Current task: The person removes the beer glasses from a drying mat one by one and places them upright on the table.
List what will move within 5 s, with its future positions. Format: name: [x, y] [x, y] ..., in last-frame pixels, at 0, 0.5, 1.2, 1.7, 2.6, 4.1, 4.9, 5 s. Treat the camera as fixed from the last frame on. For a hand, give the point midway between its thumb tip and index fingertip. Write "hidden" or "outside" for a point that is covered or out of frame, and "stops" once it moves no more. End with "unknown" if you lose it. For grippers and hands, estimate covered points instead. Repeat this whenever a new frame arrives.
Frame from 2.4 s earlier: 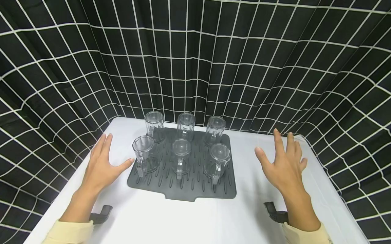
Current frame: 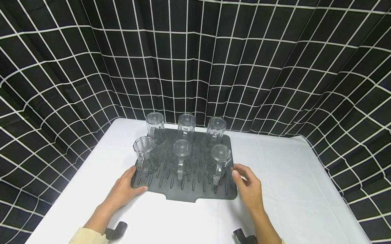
clear glass beer mug: [218, 162] [218, 162] [218, 162] [219, 161] [227, 158] [236, 165] stops
right hand: [239, 168] [230, 170] [218, 173] [217, 174] [226, 176] [231, 182] [232, 185] [231, 186]

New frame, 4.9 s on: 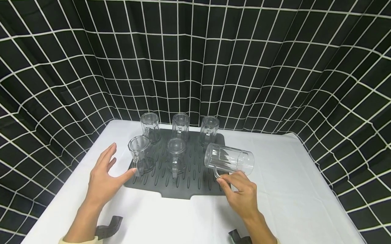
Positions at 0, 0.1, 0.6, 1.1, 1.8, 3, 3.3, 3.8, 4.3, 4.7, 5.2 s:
clear glass beer mug: [229, 160] [229, 160] [226, 161] [223, 163] [214, 168] [210, 161] [212, 159] [213, 160] [214, 161] [223, 156] [234, 148]
left hand: [129, 156] [134, 156] [160, 154] [187, 155] [202, 163] [198, 162] [201, 165] [205, 168] [207, 170] [205, 169] [191, 160]
right hand: [223, 179] [223, 180] [220, 182] [216, 186] [209, 193] [223, 180] [226, 178] [229, 174] [224, 181] [228, 179] [236, 171]

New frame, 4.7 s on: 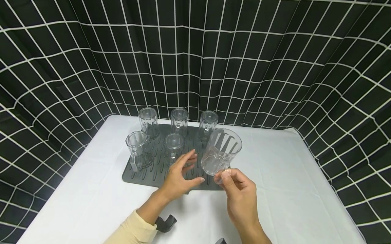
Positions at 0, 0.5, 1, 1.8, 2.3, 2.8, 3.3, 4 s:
clear glass beer mug: [221, 152] [232, 145] [243, 136] [246, 131] [246, 130] [246, 131] [246, 131] [242, 133]
left hand: [202, 165] [188, 157] [165, 152] [116, 156] [121, 163] [129, 168] [134, 172] [134, 172]
right hand: [225, 176] [234, 167] [244, 156] [249, 147] [251, 144] stops

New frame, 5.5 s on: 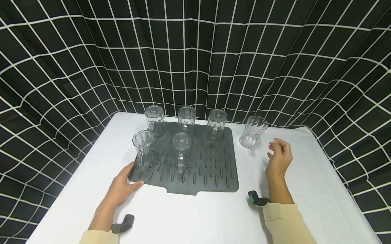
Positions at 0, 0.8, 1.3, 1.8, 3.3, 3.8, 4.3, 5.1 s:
clear glass beer mug: [182, 150] [182, 150] [182, 150] [182, 150] [182, 150] [183, 149] [187, 150] [214, 147]
right hand: [279, 140] [269, 149] [239, 150] [211, 153] [180, 163] [180, 165] [185, 168] [213, 168]

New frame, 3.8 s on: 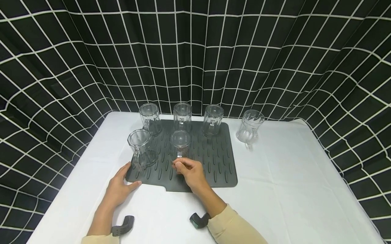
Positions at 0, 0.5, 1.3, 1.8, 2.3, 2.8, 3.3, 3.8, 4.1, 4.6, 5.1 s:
clear glass beer mug: [180, 147] [185, 148] [211, 144] [219, 141] [225, 143] [227, 143] [228, 143] [226, 145] [226, 146] [222, 147] [213, 150]
right hand: [178, 164] [183, 167] [211, 165] [222, 163] [223, 167] [223, 169] [223, 171] [222, 172] [222, 172] [217, 176] [210, 179]

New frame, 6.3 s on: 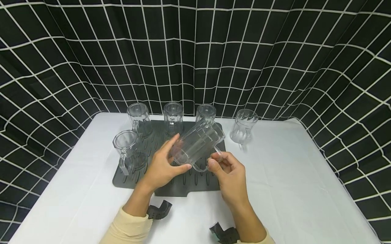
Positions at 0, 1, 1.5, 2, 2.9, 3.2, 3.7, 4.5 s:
clear glass beer mug: [198, 144] [197, 148] [214, 142] [233, 136] [289, 118] [293, 117] [292, 119] [287, 121]
left hand: [189, 150] [194, 155] [192, 153] [191, 152] [189, 151] [180, 153] [132, 157] [112, 164]
right hand: [214, 160] [207, 169] [222, 162] [242, 155] [295, 133] [301, 129] [299, 130] [293, 131]

